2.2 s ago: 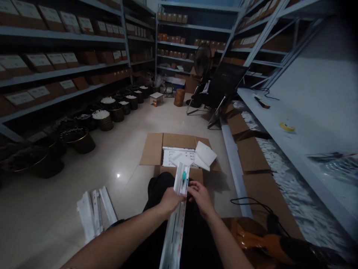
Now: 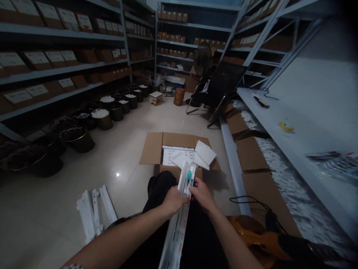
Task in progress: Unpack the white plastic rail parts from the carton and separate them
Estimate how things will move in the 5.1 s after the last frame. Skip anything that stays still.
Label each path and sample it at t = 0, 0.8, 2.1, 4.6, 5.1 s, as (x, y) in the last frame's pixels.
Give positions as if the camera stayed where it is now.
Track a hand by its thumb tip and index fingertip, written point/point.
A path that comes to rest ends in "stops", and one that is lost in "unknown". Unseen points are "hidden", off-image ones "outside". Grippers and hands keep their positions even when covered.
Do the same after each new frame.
long white rail box: (178, 217) (179, 214) (180, 200) (144, 173) (131, 179)
left hand: (187, 200)/(189, 195) (189, 198)/(190, 190) (187, 182)/(188, 185) (155, 170)/(152, 174) unknown
right hand: (190, 188)/(188, 183) (191, 190)/(189, 184) (192, 162)/(185, 164) unknown

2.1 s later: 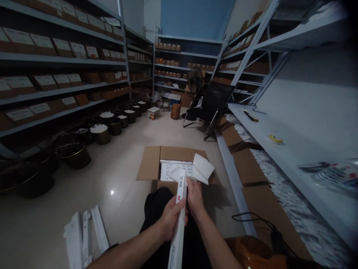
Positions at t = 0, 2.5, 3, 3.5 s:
long white rail box: (179, 220) (140, 190) (126, 197) (117, 202)
left hand: (184, 199)/(185, 203) (153, 187)/(149, 191) unknown

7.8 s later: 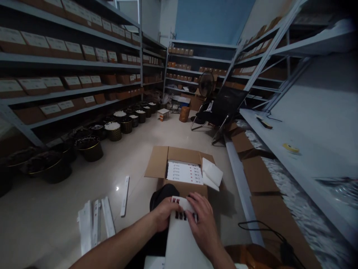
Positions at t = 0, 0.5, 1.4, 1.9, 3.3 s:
long white rail box: (182, 265) (182, 265) (182, 265) (182, 265) (191, 268)
left hand: (183, 211)/(185, 207) (181, 207)/(182, 203) (179, 206)/(183, 202) (180, 202)/(182, 201) unknown
right hand: (189, 210)/(187, 198) (186, 209)/(186, 196) (188, 204)/(187, 202) (180, 204)/(181, 196) (234, 260)/(230, 246)

